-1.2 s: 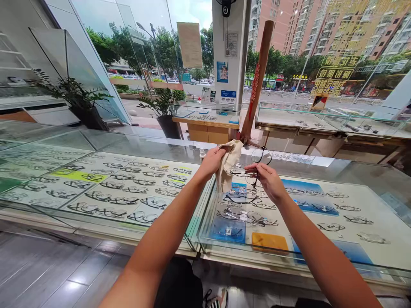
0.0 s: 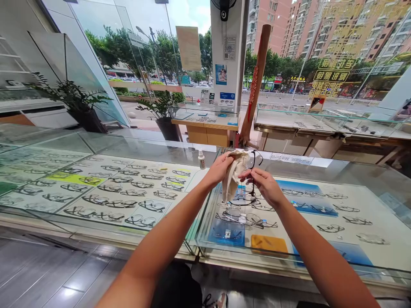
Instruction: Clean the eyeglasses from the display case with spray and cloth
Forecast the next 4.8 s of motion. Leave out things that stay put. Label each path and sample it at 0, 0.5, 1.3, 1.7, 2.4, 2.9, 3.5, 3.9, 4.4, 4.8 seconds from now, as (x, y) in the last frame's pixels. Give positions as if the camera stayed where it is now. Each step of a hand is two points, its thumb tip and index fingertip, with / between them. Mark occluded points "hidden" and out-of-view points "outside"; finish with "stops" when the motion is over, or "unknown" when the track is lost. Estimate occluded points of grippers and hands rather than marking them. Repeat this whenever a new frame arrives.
beige cleaning cloth: (234, 169) (230, 164) (246, 166) (245, 170) (243, 167) (242, 178) (241, 180) (239, 178) (248, 175) (240, 180)
left hand: (236, 157)/(241, 155) (232, 152)/(231, 159) (245, 161)/(241, 166) (249, 164)/(243, 160) (251, 171)/(246, 167) (246, 166)/(244, 169) (246, 167)/(243, 171) (249, 167)/(242, 170) (251, 175)/(247, 167) (245, 165)/(241, 170)
right hand: (250, 172)/(242, 177) (251, 172)/(244, 178) (249, 174)/(242, 181) (248, 177)/(243, 186) (249, 178)/(245, 188) (251, 177)/(247, 184) stops

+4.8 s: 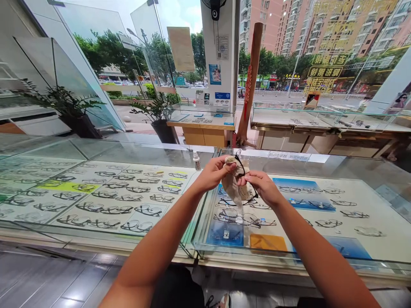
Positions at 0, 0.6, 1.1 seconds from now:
left hand: (238, 166)/(235, 170) (243, 167)/(236, 170) (246, 174)/(240, 169)

